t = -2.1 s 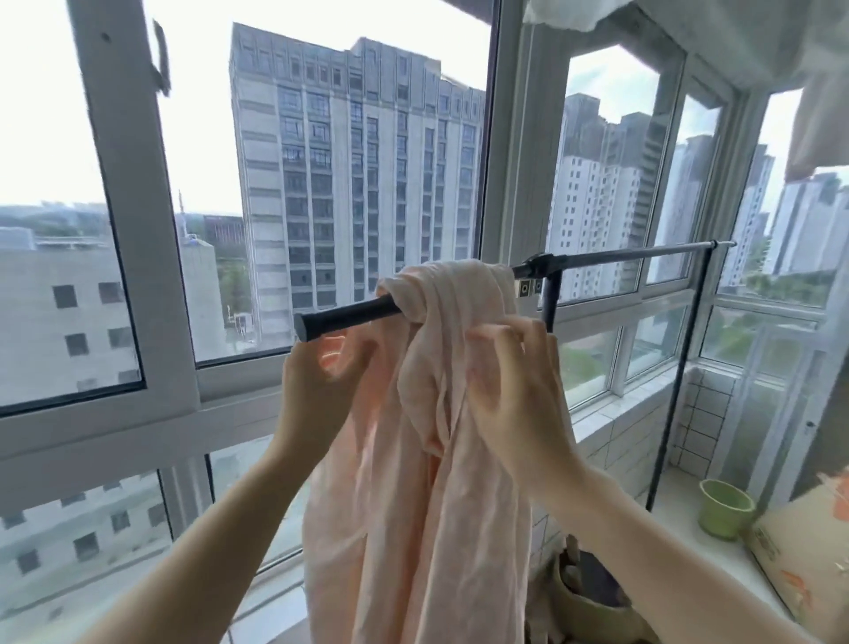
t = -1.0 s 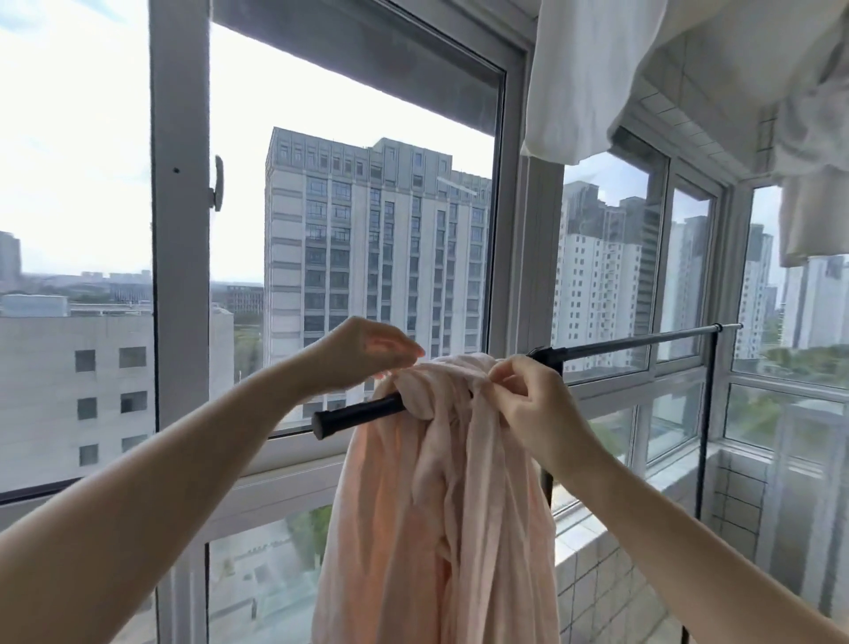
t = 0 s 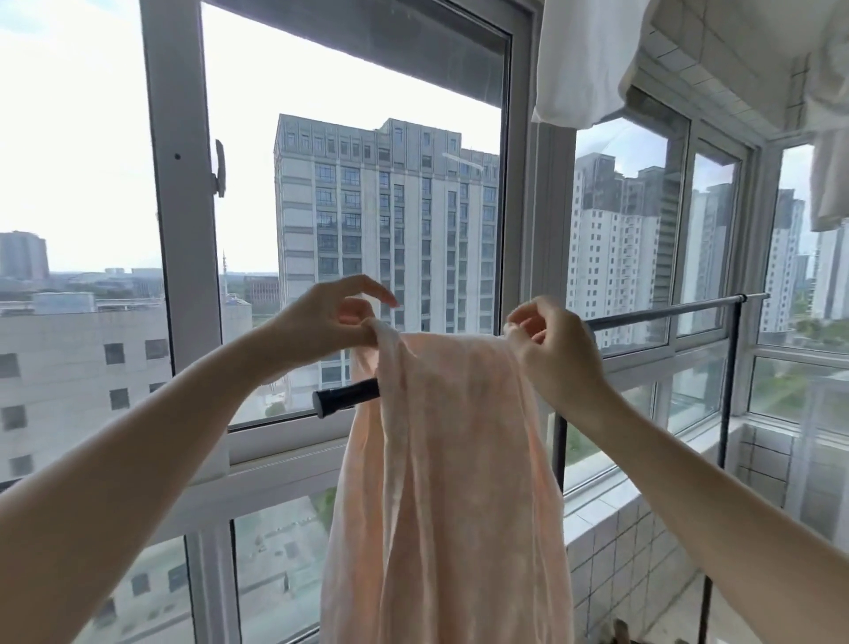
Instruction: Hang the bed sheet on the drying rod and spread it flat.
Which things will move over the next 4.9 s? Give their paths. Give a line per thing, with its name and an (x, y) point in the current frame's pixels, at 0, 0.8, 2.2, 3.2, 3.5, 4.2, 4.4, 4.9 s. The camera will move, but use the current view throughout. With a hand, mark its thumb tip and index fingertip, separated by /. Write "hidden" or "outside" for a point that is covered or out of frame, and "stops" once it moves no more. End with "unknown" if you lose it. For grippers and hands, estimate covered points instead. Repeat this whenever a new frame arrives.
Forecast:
pale pink bed sheet: (448, 491) (500, 457) (524, 457) (464, 580) (485, 634) (483, 567) (481, 561) (473, 554)
left hand: (388, 338)/(395, 313) (470, 335)/(471, 324) (465, 293)/(456, 288) (370, 396)/(376, 398) (405, 474)/(405, 480) (386, 569)/(368, 589) (351, 547)/(354, 560) (336, 571)/(337, 584)
right hand: (507, 321)/(511, 323) (520, 332)/(525, 299) (493, 286)/(508, 289) (419, 452)/(426, 472) (427, 491)/(435, 486) (432, 597)/(436, 625) (436, 614)/(441, 638) (459, 606)/(462, 616)

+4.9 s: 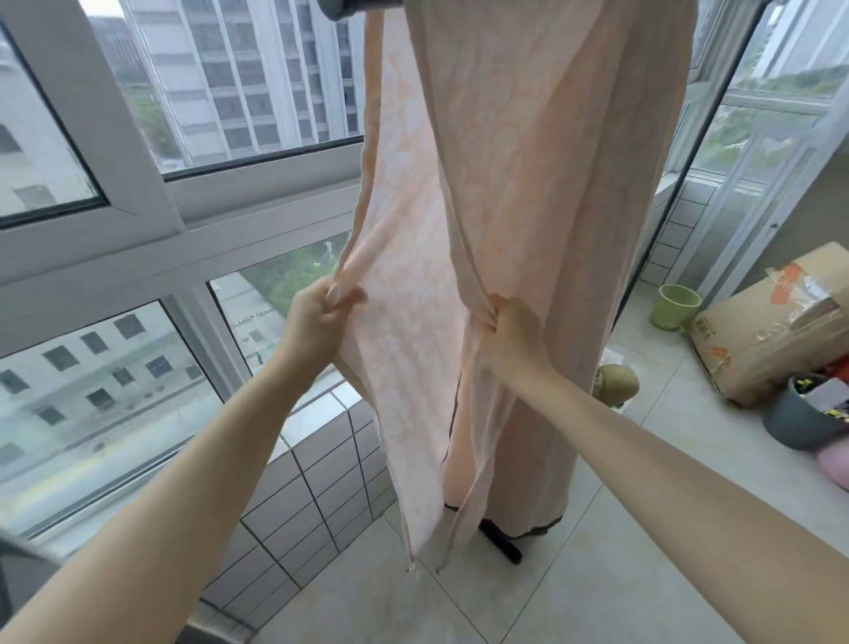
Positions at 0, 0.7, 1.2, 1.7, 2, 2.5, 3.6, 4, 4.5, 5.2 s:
pale pink bed sheet: (497, 266) (468, 280) (497, 262) (500, 261) (502, 257) (509, 252) (572, 150) (559, 148) (567, 145) (558, 144)
left hand: (355, 297)/(362, 306) (308, 287)/(300, 314) (402, 366)/(409, 370) (398, 370)/(406, 378) (402, 392)/(395, 416) (392, 306)/(393, 325) outside outside outside outside
right hand: (480, 312)/(481, 321) (553, 296)/(552, 315) (436, 355)/(435, 370) (435, 387)/(439, 392) (416, 395)/(430, 407) (423, 347)/(424, 356) outside outside outside outside

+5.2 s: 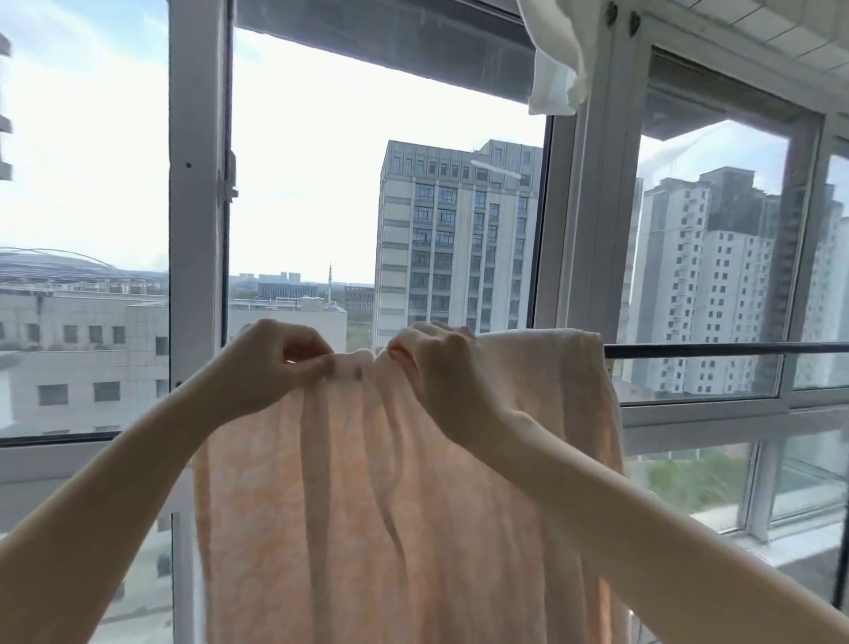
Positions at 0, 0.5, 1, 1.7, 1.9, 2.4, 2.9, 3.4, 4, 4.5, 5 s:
pale pink bed sheet: (411, 498) (425, 489) (432, 497) (439, 477) (440, 470) (436, 455) (409, 455) (409, 456) (416, 453) (455, 452) (444, 463)
left hand: (333, 365)/(339, 366) (411, 360)/(423, 339) (402, 348)/(403, 356) (488, 348)/(491, 342) (479, 351)/(483, 345) (480, 344)/(481, 348) (482, 348)/(484, 299) (442, 320)/(448, 327) (476, 353)/(469, 351) (468, 346)/(466, 350) (455, 342)/(452, 352)
right hand: (398, 350)/(395, 354) (508, 352)/(494, 362) (526, 372)/(506, 341) (584, 351)/(583, 370) (559, 357)/(572, 375) (591, 308)/(584, 303) (533, 298)/(523, 308) (576, 320)/(576, 356) (532, 339)/(534, 348) (601, 294)/(598, 311) (612, 324)/(616, 337)

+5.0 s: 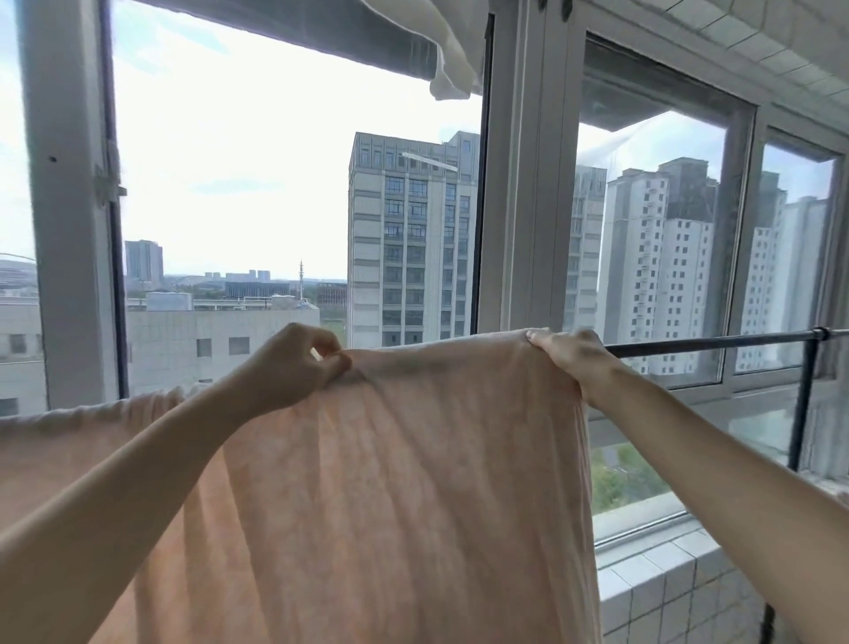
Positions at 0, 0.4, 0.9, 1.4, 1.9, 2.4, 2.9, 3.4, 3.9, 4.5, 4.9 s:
pale pink bed sheet: (338, 498) (361, 501) (383, 490) (382, 507) (420, 492) (419, 475) (449, 463) (468, 468) (496, 483) (530, 475) (522, 471)
left hand: (350, 359)/(347, 370) (454, 362)/(459, 349) (427, 335)/(426, 334) (429, 356)/(440, 349) (500, 354)/(491, 354) (438, 334)/(446, 345) (542, 353)/(537, 335) (506, 343)/(510, 346) (475, 342)/(478, 343) (572, 354)/(568, 351) (510, 340)/(511, 345)
right hand: (528, 329)/(534, 343) (528, 328)/(548, 346) (568, 303)/(563, 323) (574, 331)/(574, 350) (572, 339)/(567, 344) (593, 328)/(588, 333) (597, 326)/(589, 335) (593, 321)/(587, 328) (642, 304)/(634, 311) (636, 332)/(634, 338) (666, 306)/(655, 312)

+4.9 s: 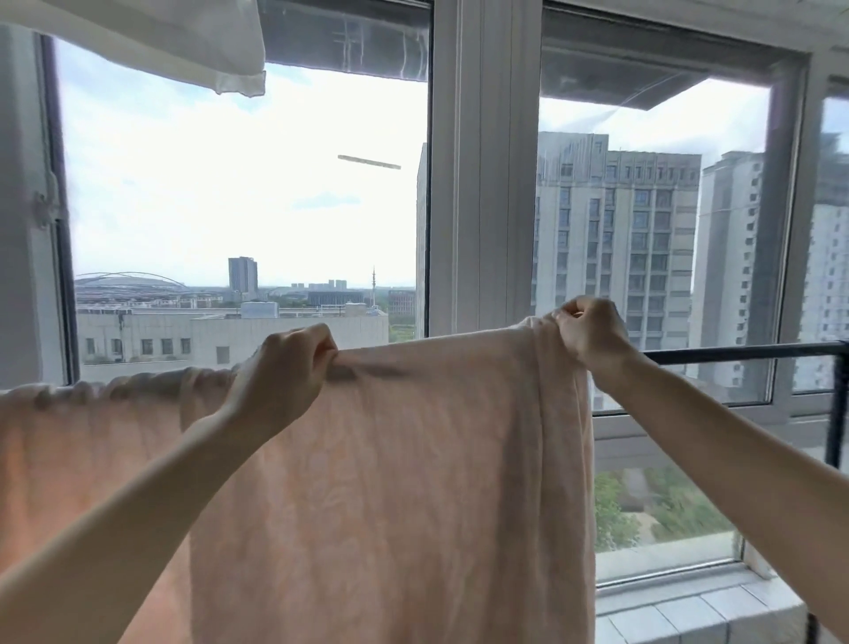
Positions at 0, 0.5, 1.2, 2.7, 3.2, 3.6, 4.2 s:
pale pink bed sheet: (325, 498) (350, 494) (378, 491) (468, 497) (428, 504) (411, 499) (422, 495)
left hand: (331, 349)/(332, 354) (401, 362)/(401, 360) (438, 330)/(443, 328) (516, 354)/(506, 365) (529, 352)/(494, 348) (486, 350)/(492, 350) (511, 351)/(500, 371)
right hand: (560, 308)/(551, 315) (556, 339)/(572, 339) (522, 312)/(515, 315) (589, 317)/(567, 327) (539, 342)/(501, 337) (543, 356)/(540, 376) (525, 323)/(514, 343)

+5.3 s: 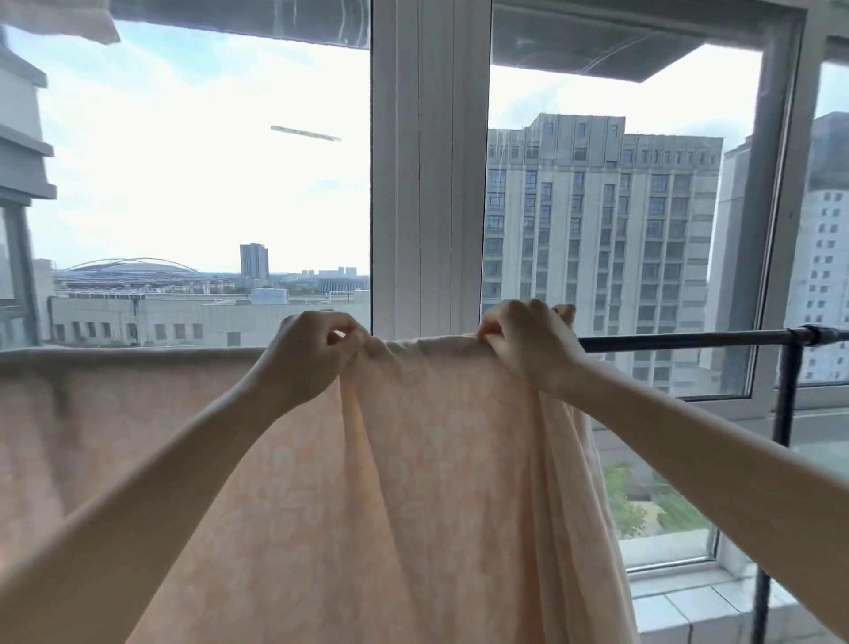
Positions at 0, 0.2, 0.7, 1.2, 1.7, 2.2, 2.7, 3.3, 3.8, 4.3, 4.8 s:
pale pink bed sheet: (325, 491) (308, 494) (302, 498) (363, 510) (419, 490) (437, 520) (406, 480) (360, 479) (400, 491) (406, 476) (403, 484)
left hand: (362, 328)/(374, 337) (355, 334)/(372, 332) (401, 343)/(377, 348) (445, 341)/(456, 337) (564, 383)/(549, 335) (498, 342)/(512, 328) (486, 290)/(471, 315) (578, 374)/(527, 326) (474, 324)/(487, 339) (472, 326)/(466, 336) (485, 313)/(493, 313)
right hand: (478, 332)/(478, 343) (482, 284)/(472, 294) (395, 332)/(399, 331) (536, 319)/(510, 319) (558, 363)/(549, 319) (518, 336)/(511, 324) (502, 273)/(500, 283) (537, 343)/(524, 321) (517, 308)/(507, 317) (521, 315)/(523, 321) (522, 317)/(527, 338)

